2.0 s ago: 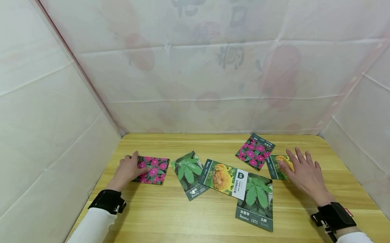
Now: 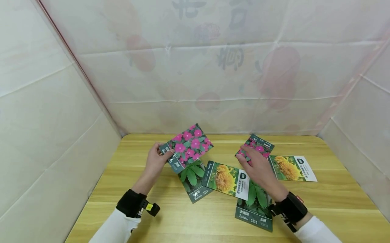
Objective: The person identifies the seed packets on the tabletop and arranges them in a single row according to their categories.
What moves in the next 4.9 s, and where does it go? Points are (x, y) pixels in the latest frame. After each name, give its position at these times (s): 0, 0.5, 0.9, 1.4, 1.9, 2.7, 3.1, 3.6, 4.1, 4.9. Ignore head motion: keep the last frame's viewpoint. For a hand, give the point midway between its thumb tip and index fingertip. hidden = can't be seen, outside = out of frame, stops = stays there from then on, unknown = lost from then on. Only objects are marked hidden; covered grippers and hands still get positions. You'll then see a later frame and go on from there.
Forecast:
pink flower seed packet: (186, 148) (199, 152) (203, 156) (205, 162) (200, 168) (167, 165) (156, 171) (151, 175) stops
left hand: (167, 150) (180, 159) (186, 163) (188, 161) (185, 161) (151, 161) (140, 168) (137, 174) (135, 176) (151, 163)
right hand: (238, 153) (227, 154) (225, 153) (224, 156) (219, 159) (232, 160) (232, 160) (232, 160) (232, 161) (219, 176)

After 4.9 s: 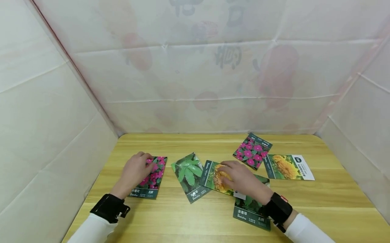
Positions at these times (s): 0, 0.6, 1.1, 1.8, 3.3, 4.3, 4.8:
pink flower seed packet: (253, 151) (253, 151) (253, 151) (253, 151) (253, 148) (246, 145) (231, 146)
green leaf seed packet: (191, 177) (192, 178) (207, 183) (217, 185) stops
yellow flower seed packet: (223, 179) (226, 180) (244, 185) (253, 191) stops
left hand: (149, 163) (167, 164) (169, 164) (176, 163) (179, 164) (182, 164) (197, 162)
right hand: (217, 176) (198, 189) (213, 194) (237, 176) (257, 168) (258, 150) (251, 151)

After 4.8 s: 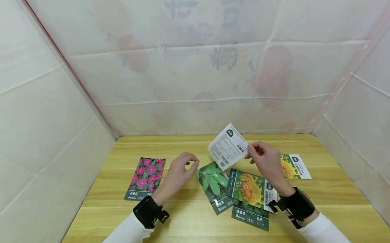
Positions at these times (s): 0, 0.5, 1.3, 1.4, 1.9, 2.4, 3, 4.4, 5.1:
pink flower seed packet: (229, 146) (217, 152) (218, 154) (218, 154) (210, 152) (207, 150) (207, 152) (189, 169) (180, 178)
left hand: (195, 164) (207, 169) (202, 168) (202, 167) (196, 162) (192, 159) (191, 159) (173, 160) (167, 170)
right hand: (248, 151) (236, 152) (233, 154) (233, 153) (235, 152) (228, 155) (225, 155) (228, 159) (231, 161)

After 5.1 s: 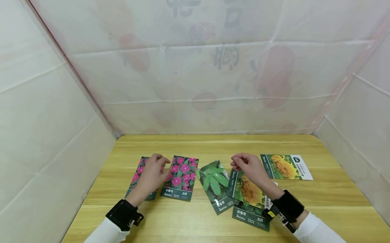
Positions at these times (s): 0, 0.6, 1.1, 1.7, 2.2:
left hand: (168, 169) (186, 184) (181, 185) (181, 186) (184, 180)
right hand: (232, 161) (230, 163) (232, 163) (232, 168) (230, 179)

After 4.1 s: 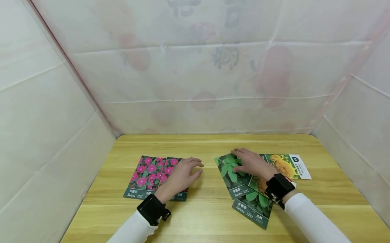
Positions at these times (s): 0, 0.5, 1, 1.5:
green leaf seed packet: (234, 175) (235, 175) (235, 174) (227, 170)
right hand: (231, 163) (231, 163) (233, 155) (229, 151)

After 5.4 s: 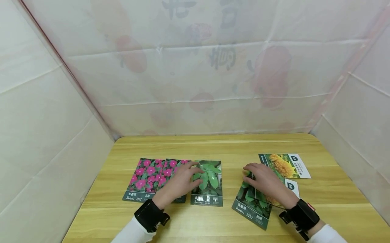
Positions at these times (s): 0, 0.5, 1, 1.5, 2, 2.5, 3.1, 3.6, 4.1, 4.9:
yellow flower seed packet: (276, 189) (276, 190) (277, 190) (288, 192) (302, 189) stops
green leaf seed packet: (254, 200) (254, 200) (254, 200) (254, 200) (254, 200) (254, 200) (254, 200) (254, 199) (254, 198) (254, 188)
left hand: (200, 180) (192, 173) (189, 172) (186, 171) (182, 170) (180, 169) (180, 169) (183, 170) (184, 169) (190, 169)
right hand: (242, 176) (248, 178) (249, 181) (269, 167) (286, 166) (285, 167) (262, 173) (252, 181) (252, 179) (249, 163)

